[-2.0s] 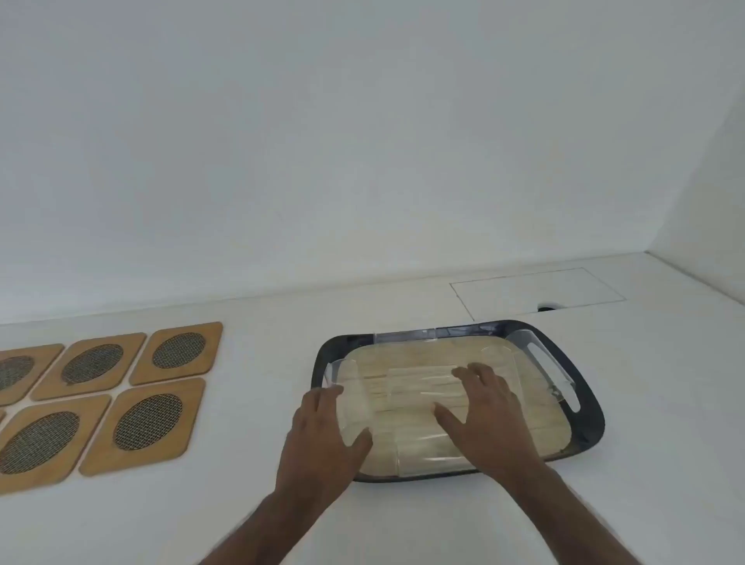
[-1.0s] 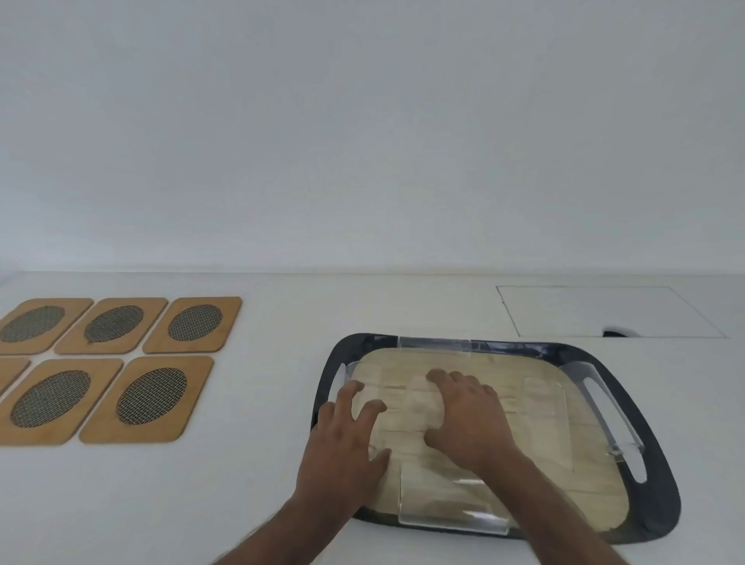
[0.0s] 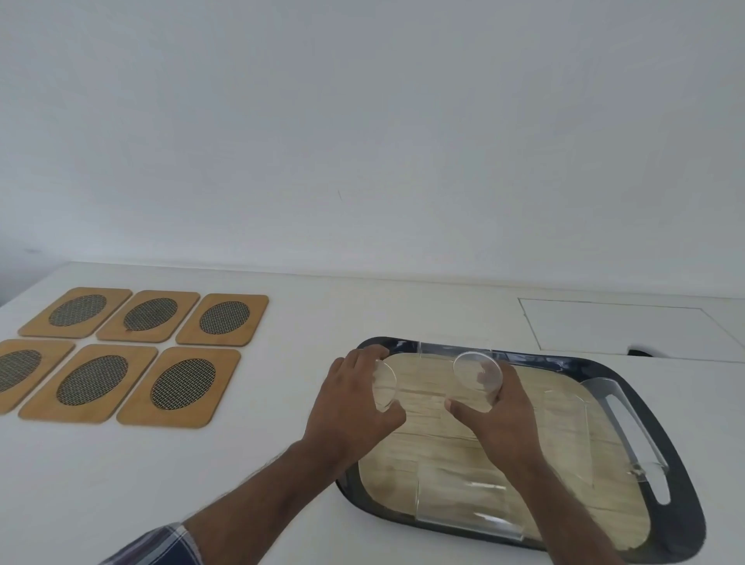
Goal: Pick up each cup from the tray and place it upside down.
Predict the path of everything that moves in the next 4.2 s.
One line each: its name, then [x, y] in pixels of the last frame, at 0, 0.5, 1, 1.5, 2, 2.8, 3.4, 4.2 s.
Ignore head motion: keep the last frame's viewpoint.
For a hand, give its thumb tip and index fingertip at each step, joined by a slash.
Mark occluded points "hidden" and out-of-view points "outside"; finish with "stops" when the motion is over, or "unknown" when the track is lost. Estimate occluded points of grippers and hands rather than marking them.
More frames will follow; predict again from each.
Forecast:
clear drinking glass: [378, 390] [391, 382] stops
clear drinking glass: [468, 502] [468, 502] [468, 502] [468, 502] [445, 479] [389, 436] stops
clear drinking glass: [567, 435] [567, 435] [567, 435] [567, 435] [567, 435] [564, 440] [557, 444] [492, 448]
left hand: [397, 404]/[387, 352] [411, 397]/[388, 341] [400, 401]/[350, 351] [443, 494]/[412, 437] [448, 521]/[424, 440] [418, 459]/[403, 392] [410, 465]/[401, 411] [413, 473]/[400, 410]
right hand: [443, 404]/[473, 367] [440, 408]/[470, 368] [445, 415]/[485, 367] [472, 454]/[495, 428] [454, 447]/[459, 452] [529, 433]/[560, 405] [532, 473]/[568, 413] [458, 451]/[491, 397]

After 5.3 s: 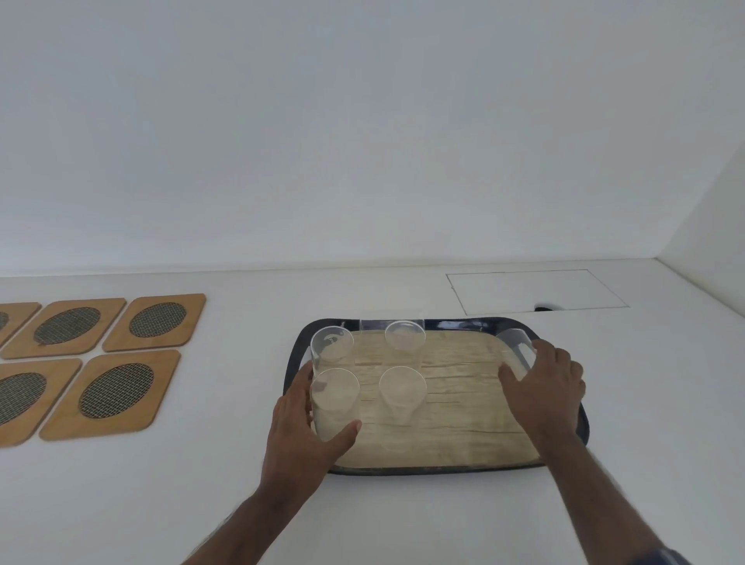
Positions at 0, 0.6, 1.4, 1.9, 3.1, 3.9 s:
clear drinking glass: [523, 355] [489, 363] [476, 347] [482, 351] hidden [459, 353]
clear drinking glass: [391, 324] [391, 324] [391, 324] [391, 324] [390, 319] [413, 284]
left hand: [360, 431]/[318, 360] [358, 432]/[326, 388] [359, 432]/[327, 391] [359, 433]/[327, 392] [362, 421]/[320, 380] [362, 429]/[320, 379]
right hand: [502, 370]/[534, 352] [469, 368]/[488, 355] [474, 359]/[490, 344] [461, 365]/[478, 331] [367, 315]/[369, 288] [398, 290]/[411, 260]

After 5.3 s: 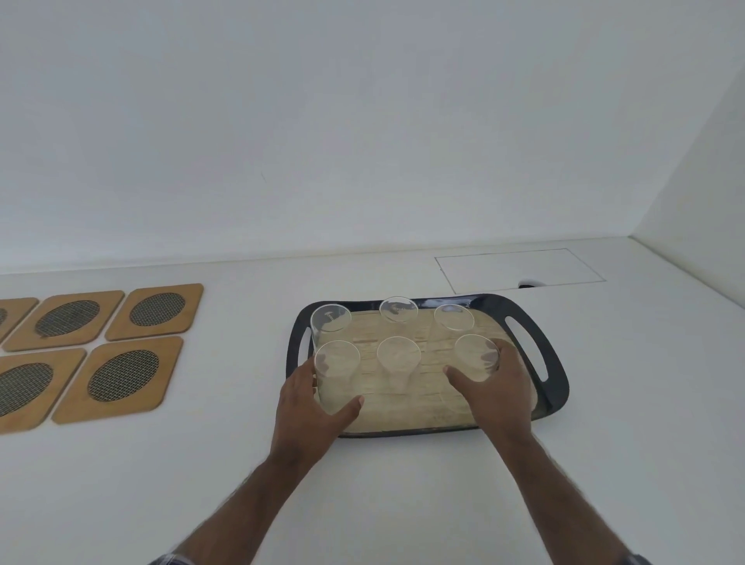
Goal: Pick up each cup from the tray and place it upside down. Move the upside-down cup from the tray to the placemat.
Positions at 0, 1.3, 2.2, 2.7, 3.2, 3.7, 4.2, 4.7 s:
clear drinking glass: [338, 373] [331, 371] [137, 359] outside outside outside outside outside
clear drinking glass: [398, 365] [398, 365] [270, 349] [76, 338] [23, 329] [6, 334] outside outside
left hand: [361, 400]/[326, 361] [353, 402]/[326, 357] [160, 391]/[129, 342] outside outside outside outside outside
right hand: [445, 367]/[483, 342] [378, 395]/[429, 356] [232, 382]/[268, 342] [40, 373]/[81, 323] outside/[17, 316] outside/[6, 319] outside outside

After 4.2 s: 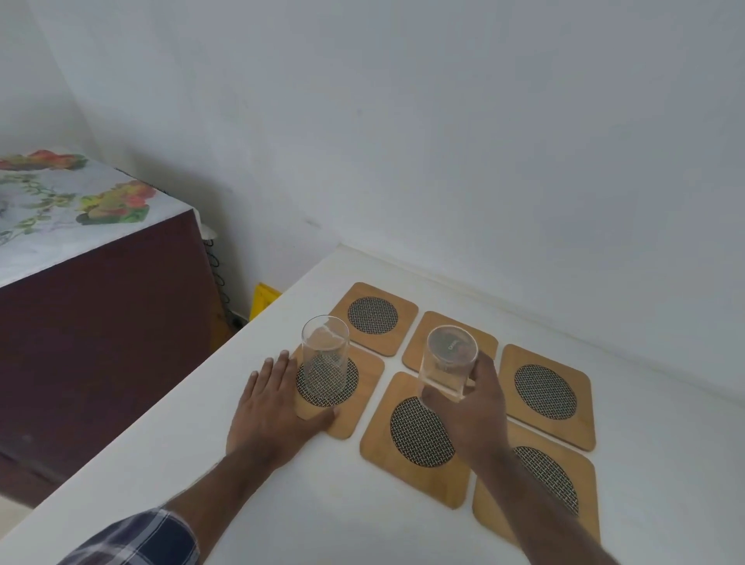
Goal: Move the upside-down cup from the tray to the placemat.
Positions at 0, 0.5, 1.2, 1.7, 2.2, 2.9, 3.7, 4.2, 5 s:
clear drinking glass: [447, 363] [393, 301] [377, 292] stops
left hand: [334, 402]/[292, 348] [333, 400]/[293, 347] [329, 396]/[293, 348] [335, 397]/[293, 345] [357, 456]/[334, 425] outside outside outside outside
right hand: [419, 389]/[450, 354] [371, 317]/[400, 291] [354, 308]/[390, 283] [450, 407]/[475, 378] outside outside outside outside outside

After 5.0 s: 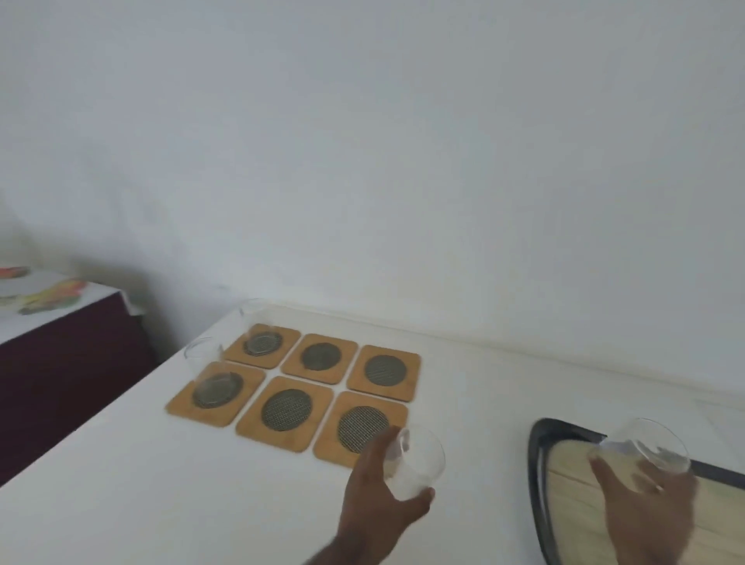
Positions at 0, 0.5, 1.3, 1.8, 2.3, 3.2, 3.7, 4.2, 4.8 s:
clear drinking glass: [413, 464] [315, 401] [293, 386] [300, 391] [302, 390] [288, 387] stops
clear drinking glass: [638, 458] [475, 398] [358, 353] [324, 334] stops
left hand: [436, 501]/[404, 432] [341, 421]/[311, 381] [309, 402]/[279, 371] [302, 402]/[276, 381] [300, 401]/[280, 384] [291, 414]/[257, 386] [355, 458]/[343, 420] [542, 526]/[505, 441] outside/[611, 471]
right hand: [589, 452]/[650, 451] [444, 410]/[484, 383] [333, 373]/[360, 345] [305, 351]/[331, 326] [302, 347]/[326, 330] [369, 393]/[396, 374] [503, 452]/[523, 433] outside outside

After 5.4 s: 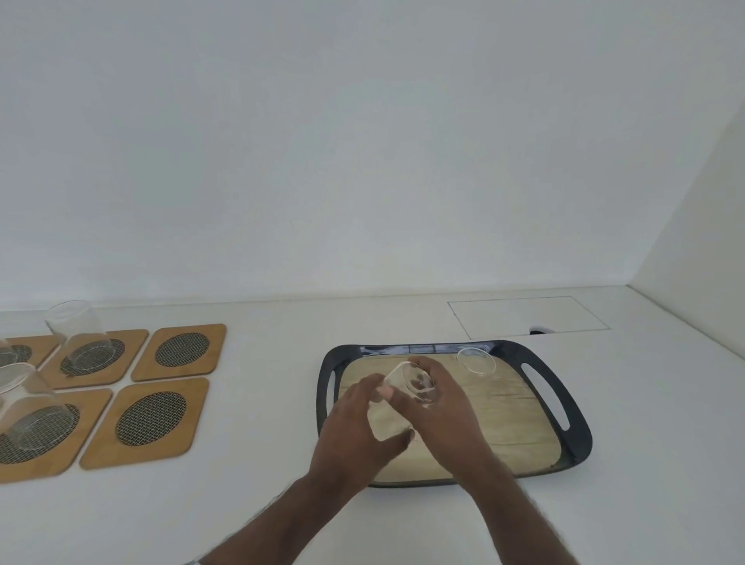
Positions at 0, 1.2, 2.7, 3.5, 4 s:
clear drinking glass: [474, 372] [434, 364] [206, 349] [175, 324] [171, 325]
clear drinking glass: [402, 395] [279, 387] [130, 389] [133, 387] [143, 390]
left hand: [412, 429]/[388, 377] [308, 415]/[276, 380] [163, 410]/[139, 381] [169, 408]/[129, 372] [168, 409]/[139, 379]
right hand: [385, 389]/[402, 365] [403, 378]/[435, 366] [178, 371]/[214, 340] [150, 340]/[183, 317] [145, 346]/[195, 318]

